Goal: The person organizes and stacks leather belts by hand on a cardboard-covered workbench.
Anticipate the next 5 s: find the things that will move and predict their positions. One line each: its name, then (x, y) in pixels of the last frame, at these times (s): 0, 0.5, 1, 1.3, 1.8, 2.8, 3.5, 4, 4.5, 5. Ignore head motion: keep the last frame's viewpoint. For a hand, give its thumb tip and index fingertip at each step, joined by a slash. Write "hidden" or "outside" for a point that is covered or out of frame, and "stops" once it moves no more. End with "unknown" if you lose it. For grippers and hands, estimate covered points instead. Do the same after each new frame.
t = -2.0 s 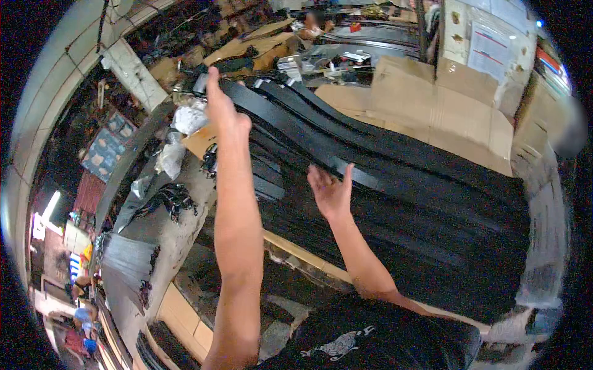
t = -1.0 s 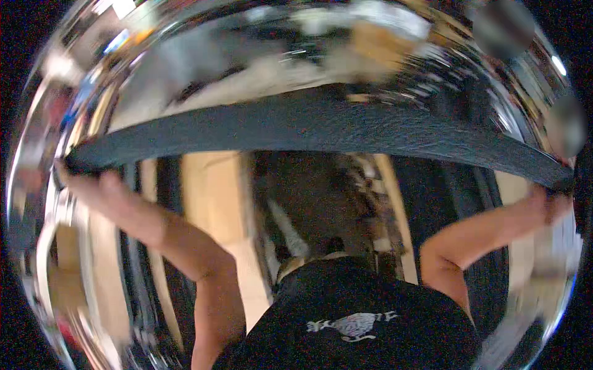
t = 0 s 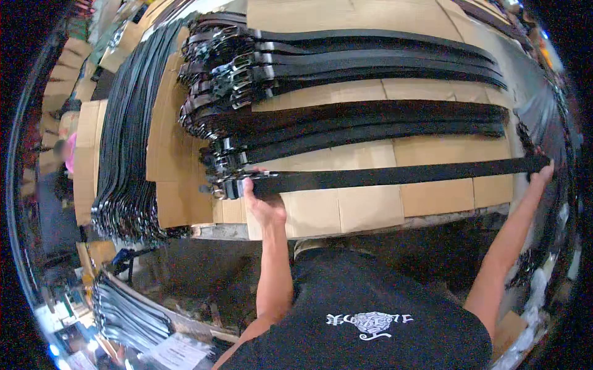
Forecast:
bundle of black leather belts: (380, 176) (366, 157) (375, 131) (407, 125) (423, 128) (474, 359) stops
left hand: (245, 180)/(251, 170) (232, 179)/(233, 177) (233, 168)/(235, 165) (230, 166)/(234, 163) (225, 176)/(225, 172) (419, 184)/(414, 177) outside outside outside outside
right hand: (547, 158)/(539, 148) (487, 151)/(480, 145) (481, 133)/(476, 130) (482, 136)/(481, 138) (488, 135)/(493, 146) (454, 252)/(450, 248) outside outside outside outside

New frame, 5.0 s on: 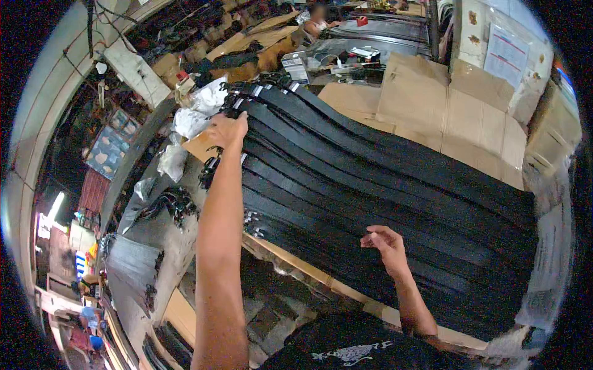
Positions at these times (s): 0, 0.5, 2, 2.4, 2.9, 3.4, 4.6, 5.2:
bundle of black leather belts: (357, 217) (331, 226) (315, 239) (246, 280) outside outside outside outside
left hand: (242, 114)/(220, 120) (208, 166)/(199, 168) (198, 208)/(196, 200) (113, 270)/(119, 256) unknown
right hand: (373, 235)/(368, 229) (368, 245)/(364, 240) (338, 245)/(319, 240) (414, 319)/(400, 296) unknown

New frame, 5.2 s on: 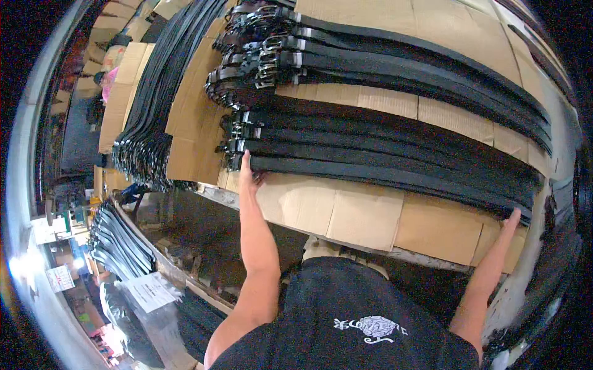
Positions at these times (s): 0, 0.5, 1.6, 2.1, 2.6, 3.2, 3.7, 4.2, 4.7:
bundle of black leather belts: (382, 178) (367, 172) (423, 350) stops
left hand: (245, 152)/(257, 155) (241, 146)/(239, 160) (385, 200)/(399, 177) outside outside outside outside outside outside
right hand: (517, 203)/(512, 199) (487, 195)/(489, 201) (380, 343)/(383, 341) outside outside outside outside outside outside

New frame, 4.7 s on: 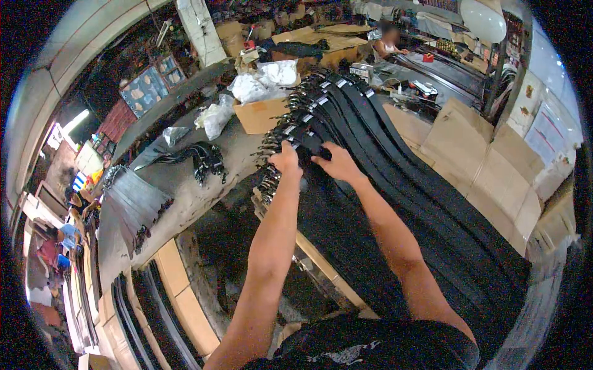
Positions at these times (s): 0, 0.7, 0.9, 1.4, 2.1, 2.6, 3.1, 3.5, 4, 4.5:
bundle of black leather belts: (361, 227) (358, 228) (358, 230) (355, 211) (385, 201) (109, 249) (86, 346) (98, 355) outside outside
left hand: (286, 141)/(278, 155) (281, 147)/(279, 156) (278, 145)/(280, 149) (293, 126)/(263, 139) (141, 12)/(146, 52) unknown
right hand: (314, 159)/(324, 148) (310, 176)/(316, 154) (313, 179)/(316, 156) (327, 215)/(340, 203) (455, 272)/(441, 243) outside (153, 228)/(147, 234) (152, 237)/(152, 240) (162, 252)/(163, 255) (158, 276)/(159, 276)

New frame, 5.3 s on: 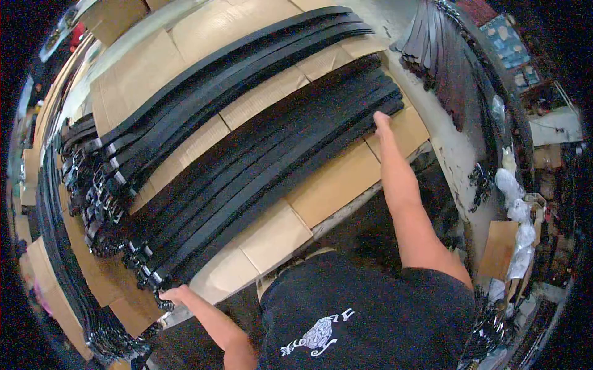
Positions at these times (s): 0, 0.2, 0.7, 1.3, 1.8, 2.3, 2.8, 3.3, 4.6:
bundle of black leather belts: (280, 188) (261, 195) (246, 212) (443, 292) stops
bundle of black leather belts: hidden hidden hidden hidden (426, 369) (421, 363) (424, 363) outside outside
left hand: (160, 294)/(167, 292) (158, 292)/(163, 289) (159, 292)/(151, 302) (337, 240)/(338, 225) (468, 347)/(470, 339) (493, 343)/(490, 334) (495, 336)/(493, 331) (489, 367)/(489, 366) (37, 239)/(50, 226)
right hand: (374, 112)/(376, 117) (366, 117)/(373, 122) (329, 130)/(335, 117) (346, 266)/(350, 259) (419, 350)/(421, 347) (423, 363)/(426, 360) (430, 360)/(433, 357) outside/(450, 359) (511, 337)/(525, 330)

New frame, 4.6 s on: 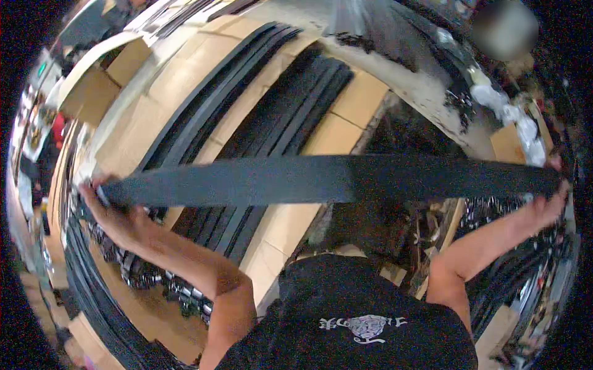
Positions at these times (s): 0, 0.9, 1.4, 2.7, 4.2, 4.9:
bundle of black leather belts: (320, 179) (230, 181) (236, 157) (268, 128) hidden hidden
bundle of black leather belts: hidden hidden hidden (476, 306) (491, 306) (498, 304)
left hand: (80, 188)/(92, 183) (153, 277)/(159, 275) (159, 273)/(167, 282) (279, 172)/(274, 166) (548, 235)/(543, 232) (549, 241)/(549, 239)
right hand: (550, 190)/(559, 176) (344, 40)/(336, 41) (310, 69)/(310, 72) (332, 192)/(333, 192) (474, 315)/(476, 309) (507, 302)/(504, 290)

